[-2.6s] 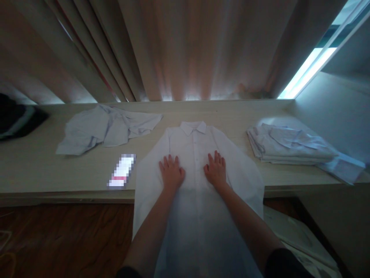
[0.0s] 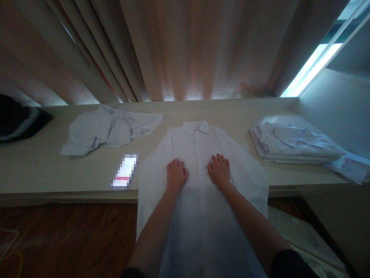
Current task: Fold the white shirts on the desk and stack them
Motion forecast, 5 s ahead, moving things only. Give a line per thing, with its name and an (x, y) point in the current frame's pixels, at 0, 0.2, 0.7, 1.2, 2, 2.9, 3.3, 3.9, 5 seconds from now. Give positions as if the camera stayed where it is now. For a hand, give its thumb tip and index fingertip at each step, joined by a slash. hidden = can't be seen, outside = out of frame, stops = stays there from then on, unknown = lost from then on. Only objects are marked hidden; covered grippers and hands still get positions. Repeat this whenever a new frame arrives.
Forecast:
left hand: (185, 169)/(183, 165) (185, 169)/(183, 165) (184, 169)/(183, 165) (185, 169)/(184, 166) (185, 169)/(185, 167) (185, 169)/(185, 167) (185, 170)/(185, 166) (167, 168)/(161, 159) (201, 193)/(195, 180)
right hand: (210, 163)/(213, 156) (210, 163)/(213, 156) (211, 163)/(214, 157) (211, 164)/(214, 159) (212, 165)/(212, 163) (210, 164)/(212, 163) (210, 168)/(212, 162) (228, 164)/(232, 155) (202, 190)/(202, 177)

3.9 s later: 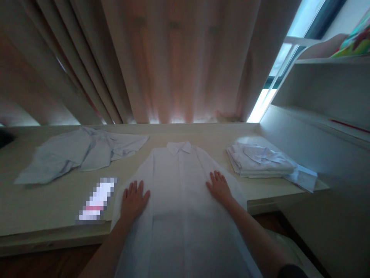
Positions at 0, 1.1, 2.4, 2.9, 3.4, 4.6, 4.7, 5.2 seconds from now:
left hand: (148, 191)/(142, 182) (182, 215)/(177, 202) (116, 203)/(109, 200) (177, 212)/(177, 215) (184, 207)/(184, 207) (181, 248)/(181, 249) (181, 249)/(182, 246) (183, 249)/(185, 245)
right hand: (208, 182)/(211, 173) (184, 212)/(184, 198) (195, 213)/(192, 201) (198, 214)/(195, 200) (208, 215)/(204, 206) (205, 214)/(202, 208) stops

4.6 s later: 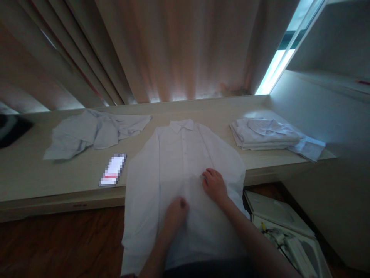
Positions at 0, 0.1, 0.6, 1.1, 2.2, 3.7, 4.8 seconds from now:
left hand: (185, 205)/(186, 205) (185, 205)/(186, 203) (187, 205)/(189, 203) (187, 206)/(188, 204) (185, 205)/(186, 204) (232, 208)/(234, 209) (164, 206)/(164, 212)
right hand: (206, 179)/(203, 175) (206, 180)/(203, 175) (206, 179)/(203, 175) (206, 179)/(203, 174) (188, 173)/(187, 175) (253, 228)/(249, 229) (244, 219)/(242, 223)

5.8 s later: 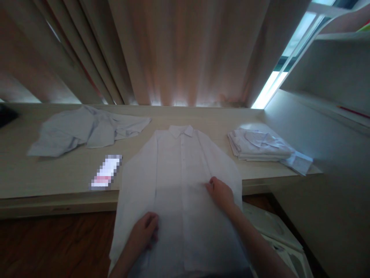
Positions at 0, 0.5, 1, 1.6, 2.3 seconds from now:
left hand: (161, 217)/(159, 221) (161, 215)/(160, 220) (161, 217)/(160, 221) (166, 207)/(168, 210) (186, 196)/(183, 179)
right hand: (208, 184)/(211, 184) (207, 182)/(211, 186) (207, 180)/(212, 187) (209, 181)/(210, 186) (197, 192)/(198, 176)

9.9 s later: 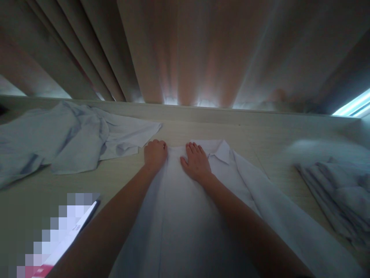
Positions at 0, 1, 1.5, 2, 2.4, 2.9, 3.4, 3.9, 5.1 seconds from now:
white collared long-sleeve shirt: (203, 230) (201, 238) stops
left hand: (166, 146)/(165, 148) (180, 167)/(175, 154) (175, 160)/(173, 151) (177, 164)/(171, 148) (162, 162)/(163, 152) (171, 167)/(169, 153) (175, 174)/(168, 153) (176, 175)/(168, 153) (166, 161)/(169, 153)
right hand: (182, 158)/(187, 145) (179, 160)/(188, 146) (180, 157)/(185, 145) (178, 161)/(186, 146) (179, 170)/(185, 152) (177, 173)/(183, 154) (177, 176)/(183, 156) (179, 173)/(183, 155) unknown

